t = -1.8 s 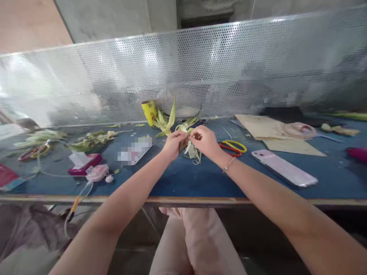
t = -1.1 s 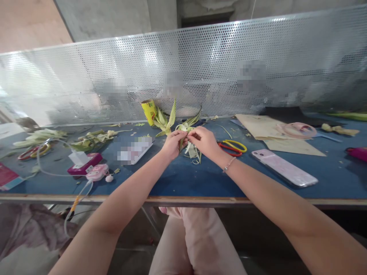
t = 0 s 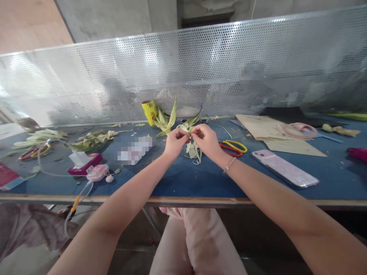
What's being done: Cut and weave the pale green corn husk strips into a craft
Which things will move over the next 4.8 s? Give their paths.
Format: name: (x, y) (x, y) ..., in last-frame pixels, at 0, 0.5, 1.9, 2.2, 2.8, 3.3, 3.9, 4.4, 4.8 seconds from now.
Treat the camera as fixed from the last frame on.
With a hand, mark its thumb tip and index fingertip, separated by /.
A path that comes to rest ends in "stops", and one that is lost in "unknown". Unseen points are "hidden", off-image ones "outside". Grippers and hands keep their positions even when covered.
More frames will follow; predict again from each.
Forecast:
pale green corn husk strip: (189, 134) (187, 134) (188, 133) (187, 134) (184, 135) (182, 137) (186, 134) stops
left hand: (191, 134)/(186, 136) (189, 132)/(185, 135) (189, 132)/(187, 133) (186, 133)/(184, 134) (178, 130)/(175, 132) (177, 134)/(176, 135) (183, 129)/(182, 135) (182, 131)/(179, 137) (182, 132)/(181, 137)
right hand: (193, 134)/(193, 134) (187, 135)/(190, 132) (191, 136)/(191, 137) (191, 136)/(190, 138) (186, 139)/(187, 144) (185, 143)/(188, 146) (187, 138)/(191, 144) (184, 142)/(184, 146) (185, 143)/(189, 148)

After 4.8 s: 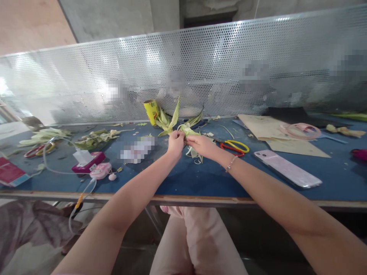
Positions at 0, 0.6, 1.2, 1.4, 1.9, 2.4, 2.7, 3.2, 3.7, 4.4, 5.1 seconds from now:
left hand: (184, 132)/(183, 137) (190, 134)/(188, 135) (190, 139)/(190, 138) (191, 139)/(191, 140) (192, 139)/(191, 140) (190, 137)/(190, 139) (192, 137)/(190, 138) (192, 136)/(191, 139) (189, 139)/(191, 137) (191, 141)/(191, 140) (189, 140)/(191, 142)
right hand: (187, 142)/(191, 148) (193, 135)/(196, 140) (193, 139)/(193, 142) (193, 137)/(194, 140) (194, 135)/(193, 136) (194, 137)/(192, 139) (194, 138)/(194, 139) (191, 139)/(191, 139) (190, 138)/(193, 137) stops

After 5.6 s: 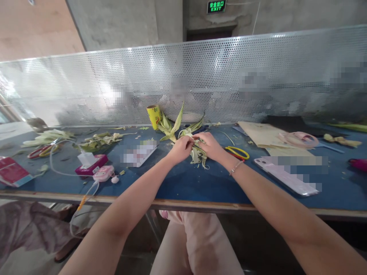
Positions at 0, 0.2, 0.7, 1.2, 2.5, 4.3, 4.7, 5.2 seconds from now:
pale green corn husk strip: (194, 141) (194, 139) (190, 140) (190, 142) (189, 147) (189, 138) (192, 139) (188, 135)
left hand: (190, 144)/(192, 146) (189, 144)/(191, 145) (181, 142)/(184, 141) unknown
right hand: (198, 142)/(192, 139) (197, 142)/(195, 146) (195, 146)/(203, 152) (190, 153)/(200, 161) (193, 159)/(197, 162) (191, 141)/(189, 145) (195, 145)/(191, 144) (227, 152)/(231, 145)

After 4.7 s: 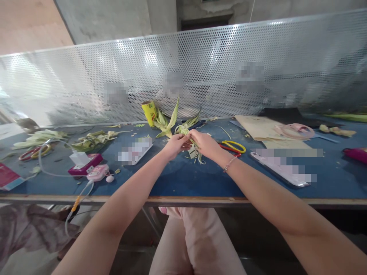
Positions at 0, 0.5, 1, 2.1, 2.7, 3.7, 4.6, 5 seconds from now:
scissors with red and yellow handles: (228, 147) (225, 148) (224, 148) (202, 138) (198, 138) (199, 137) stops
pale green corn husk strip: (187, 134) (182, 131) (181, 131) (179, 134) (179, 134) (181, 135) stops
left hand: (193, 134)/(190, 140) (184, 136)/(184, 133) (180, 133)/(181, 130) (177, 134)/(174, 131) (177, 132)/(169, 131) (176, 133)/(174, 130) stops
right hand: (190, 141)/(186, 139) (222, 147)/(227, 140) (221, 150)/(223, 146) (197, 141)/(198, 132) (194, 142)/(196, 134) (195, 140)/(195, 131) (203, 137)/(198, 130) (203, 139)/(198, 132)

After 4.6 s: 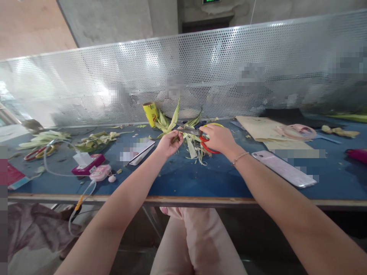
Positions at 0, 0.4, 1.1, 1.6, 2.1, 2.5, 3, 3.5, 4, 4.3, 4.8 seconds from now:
pale green corn husk strip: (185, 134) (185, 134) (185, 135) (184, 133) (185, 134) (184, 134) (182, 130) (177, 128) stops
left hand: (178, 134)/(177, 130) (180, 134)/(178, 130) (178, 134)/(177, 130) (180, 135)/(180, 129) (179, 134)/(179, 131) (185, 138)/(186, 132) (187, 136)/(184, 130) (183, 132)/(181, 131) (182, 130)/(177, 130) (182, 129)/(177, 132) (184, 131)/(179, 132)
right hand: (204, 138)/(199, 130) (204, 139)/(200, 133) (206, 139)/(200, 132) (202, 140)/(199, 135) (206, 139)/(200, 133) (205, 141)/(200, 135) (204, 139)/(201, 131) (200, 140)/(197, 130) (195, 141)/(195, 134) stops

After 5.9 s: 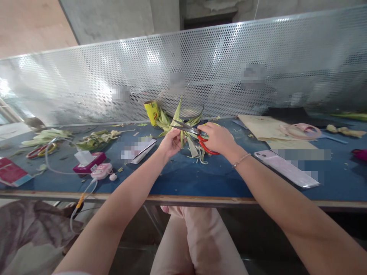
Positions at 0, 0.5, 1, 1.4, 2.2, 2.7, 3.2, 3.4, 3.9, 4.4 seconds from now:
pale green corn husk strip: (182, 133) (182, 133) (182, 134) (182, 134) (182, 134) (176, 128) (172, 126) (172, 126) (171, 126) (166, 125)
right hand: (202, 137)/(196, 129) (201, 137)/(197, 130) (204, 138)/(198, 132) (203, 138)/(199, 132) (203, 139)/(199, 134) (196, 140)/(197, 136) (194, 142)/(195, 139) (193, 143)/(193, 141) (192, 143)/(194, 143) (188, 142)/(196, 144)

